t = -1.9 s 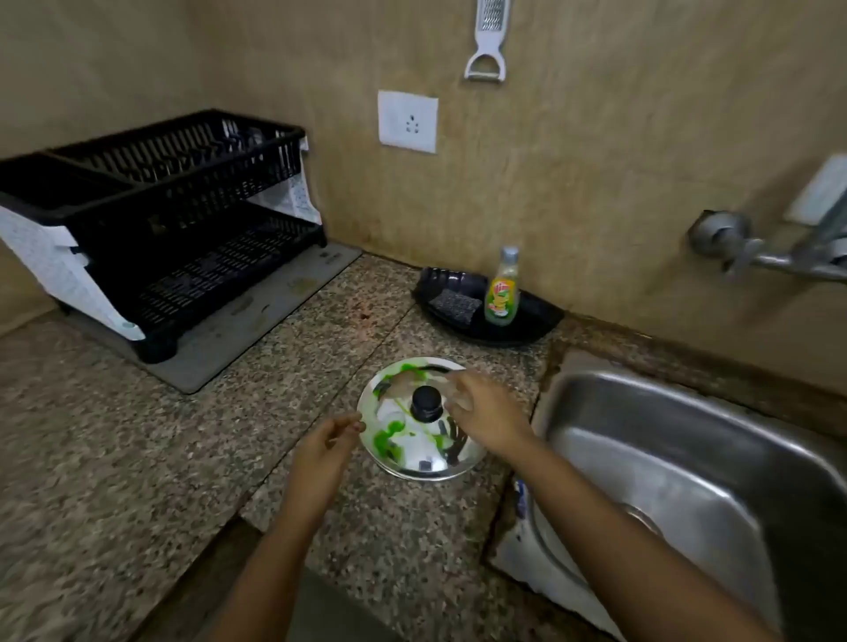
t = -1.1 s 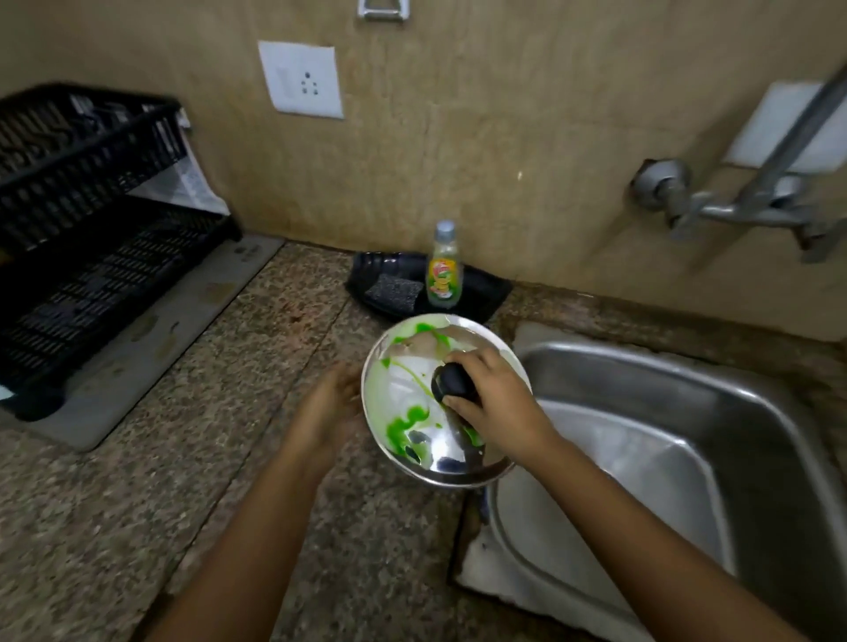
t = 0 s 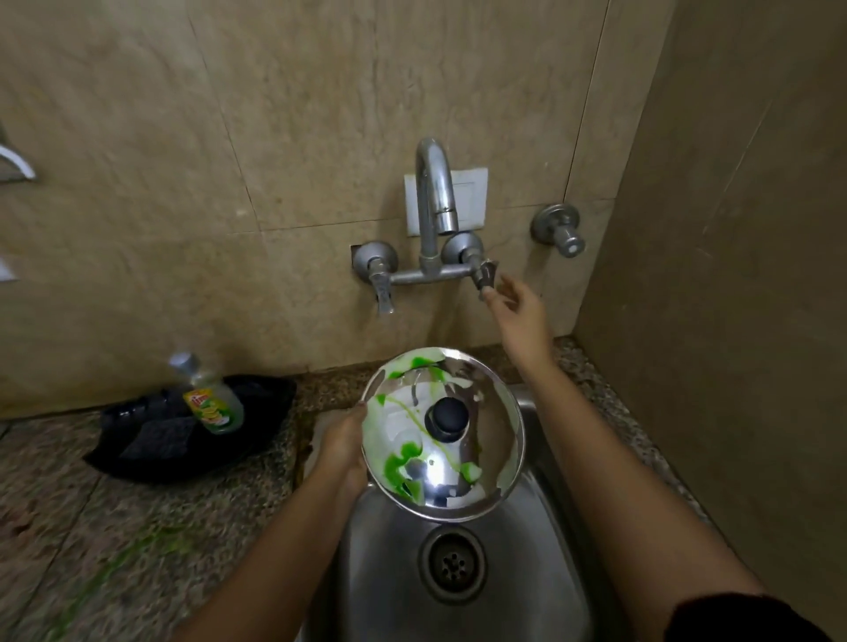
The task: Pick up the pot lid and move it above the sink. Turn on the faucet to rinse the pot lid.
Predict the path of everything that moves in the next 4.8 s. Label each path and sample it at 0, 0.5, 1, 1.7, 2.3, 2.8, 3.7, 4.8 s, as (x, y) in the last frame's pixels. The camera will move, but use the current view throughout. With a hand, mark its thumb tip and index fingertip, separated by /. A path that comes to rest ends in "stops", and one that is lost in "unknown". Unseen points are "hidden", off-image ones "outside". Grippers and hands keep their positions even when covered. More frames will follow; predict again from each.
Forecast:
steel pot lid with black knob: (443, 433) (439, 438) (446, 441) (447, 424) (445, 428) (446, 395) (447, 425) (413, 408)
left hand: (377, 402)/(400, 404) (370, 396)/(398, 396) (377, 400)/(401, 405) (367, 397)/(397, 409) (375, 389)/(394, 394) (378, 377)/(394, 383) (390, 365)/(403, 376) (335, 376)/(361, 391)
right hand: (485, 288)/(495, 278) (485, 259)/(476, 286) (421, 382)/(447, 349) (421, 486)/(407, 436) (469, 389)/(468, 355) (471, 319)/(473, 334) (424, 331)/(437, 351) (467, 418)/(468, 374)

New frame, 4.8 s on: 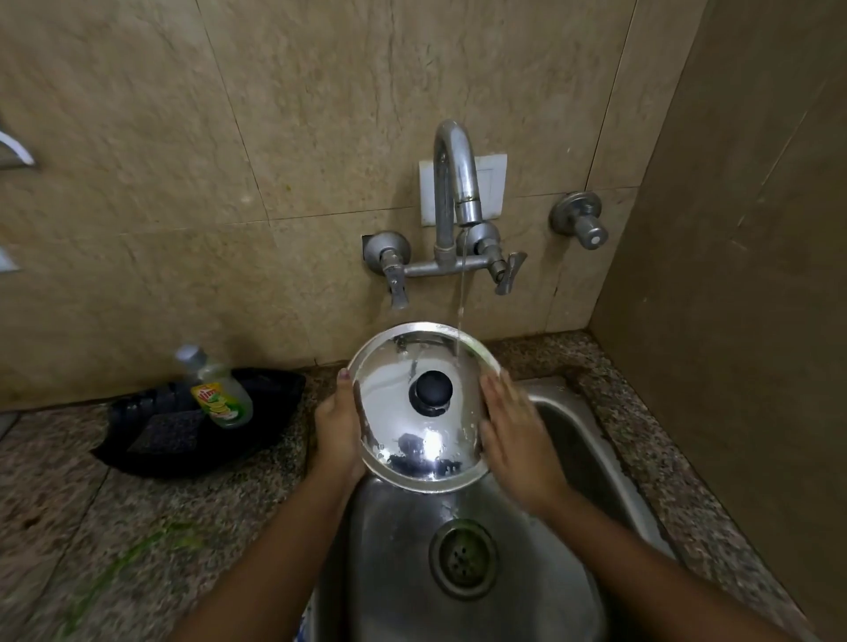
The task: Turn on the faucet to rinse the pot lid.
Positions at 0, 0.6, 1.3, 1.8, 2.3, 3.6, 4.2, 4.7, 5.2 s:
steel pot lid with black knob: (427, 406) (448, 428) (467, 421) (471, 416) (469, 440) (462, 437) (419, 400) (455, 394) (438, 389)
left hand: (347, 372)/(374, 388) (371, 381)/(397, 396) (391, 361)/(414, 380) (390, 358)/(416, 377) (405, 361)/(425, 388) (405, 365)/(420, 390) (340, 385)/(367, 396) (385, 357)/(410, 378) (361, 355)/(383, 373)
right hand: (484, 417)/(484, 371) (497, 391)/(489, 352) (510, 242)/(498, 267) (512, 240)/(496, 270) (432, 351)/(437, 356) (433, 342)/(451, 352) (432, 443)/(426, 403) (492, 378)/(495, 349) (457, 387)/(464, 346)

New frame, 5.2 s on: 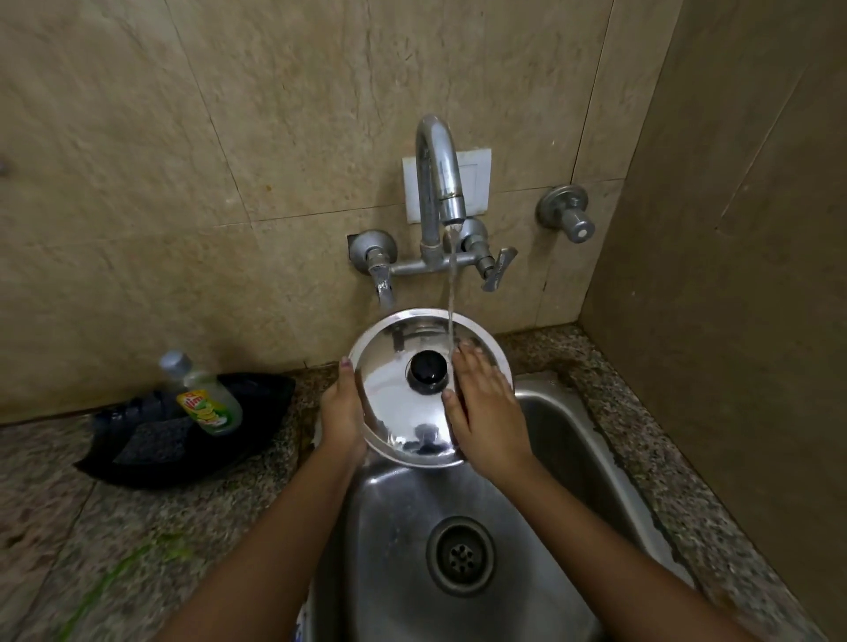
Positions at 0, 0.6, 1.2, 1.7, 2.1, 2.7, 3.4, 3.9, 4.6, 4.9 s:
steel pot lid with black knob: (429, 388) (477, 426) (451, 462) (456, 446) (440, 436) (464, 433) (470, 452) (464, 448) (455, 445) (452, 444)
left hand: (349, 357)/(373, 374) (404, 364)/(430, 382) (349, 415)/(370, 443) (381, 414)/(407, 426) (366, 407)/(396, 420) (385, 400)/(415, 416) (426, 426)/(427, 413) (427, 408)/(426, 396) (409, 397)/(414, 395) (410, 392)/(415, 390)
right hand: (447, 386)/(454, 344) (418, 407)/(420, 361) (455, 419)/(442, 397) (453, 399)/(467, 363) (474, 435)/(479, 387) (455, 395)/(466, 349) (394, 397)/(376, 393) (400, 381)/(385, 379) (440, 345)/(448, 359) (425, 352)/(417, 348)

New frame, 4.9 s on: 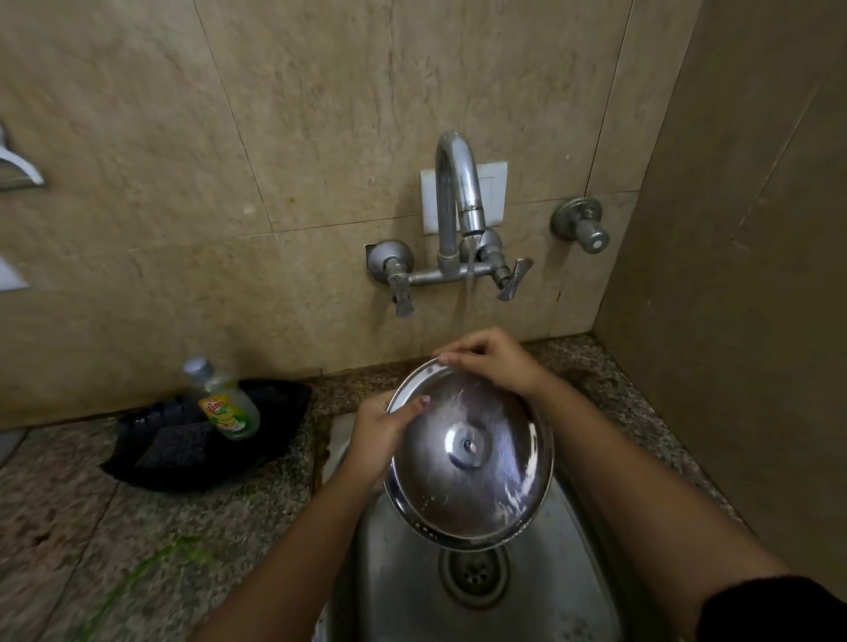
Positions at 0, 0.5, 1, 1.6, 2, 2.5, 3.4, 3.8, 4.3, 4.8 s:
steel pot lid with black knob: (468, 451) (461, 444) (466, 454) (465, 448) (460, 437) (466, 445) (469, 429) (459, 437) (458, 440) (465, 450)
left hand: (427, 400)/(432, 397) (418, 409)/(424, 408) (429, 399)/(434, 396) (424, 401)/(428, 397) (412, 409)/(421, 408) (418, 390)/(427, 396) (381, 387)/(416, 400) (380, 402)/(410, 413) (379, 401)/(410, 415) (387, 407)/(417, 422)
right hand: (441, 360)/(434, 356) (471, 359)/(465, 352) (468, 360)/(463, 358) (455, 360)/(451, 356) (489, 354)/(482, 354) (463, 351)/(460, 348) (421, 372)/(440, 331) (470, 419)/(488, 369) (483, 448)/(488, 392) (489, 464)/(491, 406)

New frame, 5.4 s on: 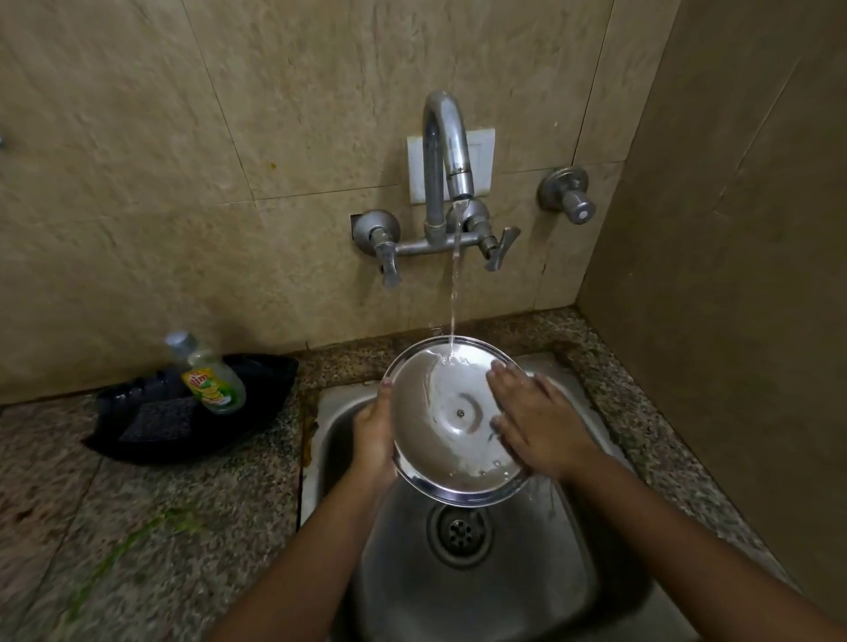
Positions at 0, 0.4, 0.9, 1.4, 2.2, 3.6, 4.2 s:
steel pot lid with black knob: (461, 420) (463, 429) (460, 422) (459, 422) (425, 399) (469, 407) (451, 397)
left hand: (399, 383)/(417, 399) (426, 397)/(430, 382) (426, 381)/(427, 371) (435, 363)/(439, 356) (353, 364)/(376, 372) (421, 336)/(427, 366) (390, 348)/(403, 372)
right hand: (496, 414)/(490, 368) (405, 370)/(388, 362) (424, 344)/(414, 337) (432, 331)/(432, 326) (499, 390)/(490, 379) (453, 317)/(452, 325) (444, 314)/(443, 321)

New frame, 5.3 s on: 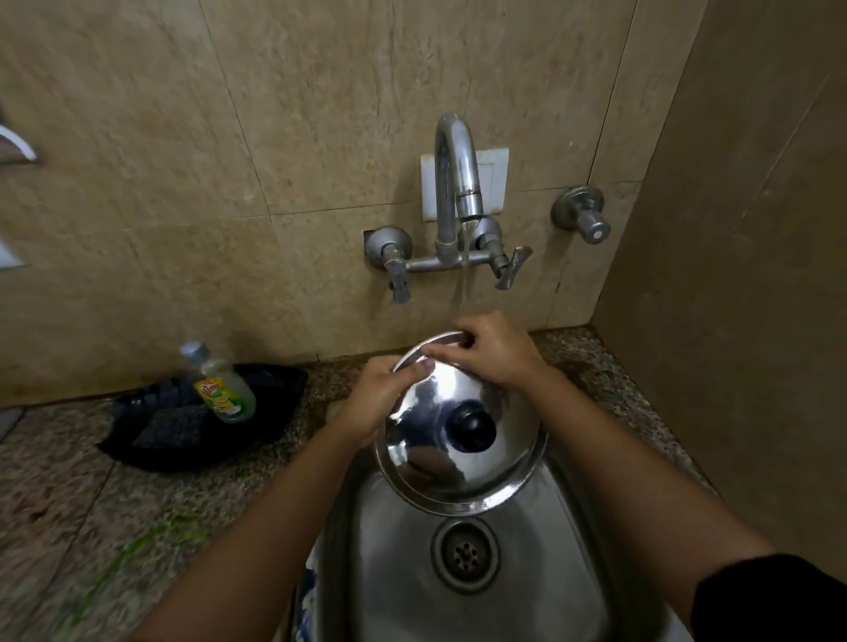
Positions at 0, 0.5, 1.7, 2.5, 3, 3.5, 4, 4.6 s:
steel pot lid with black knob: (462, 424) (457, 411) (450, 389) (426, 382) (474, 409) (476, 427) (446, 409) (407, 404)
left hand: (430, 363)/(437, 370) (399, 353)/(412, 365) (381, 358)/(403, 373) (360, 345)/(378, 363) (409, 350)/(430, 370) (444, 358)/(442, 377) (402, 344)/(405, 365) (345, 367)/(355, 383)
right hand: (429, 346)/(456, 356) (451, 317)/(476, 341) (449, 442)/(428, 401) (491, 373)/(481, 358) (534, 368)/(534, 345) (475, 338)/(472, 337) (438, 322)/(444, 333) (507, 421)/(489, 366)

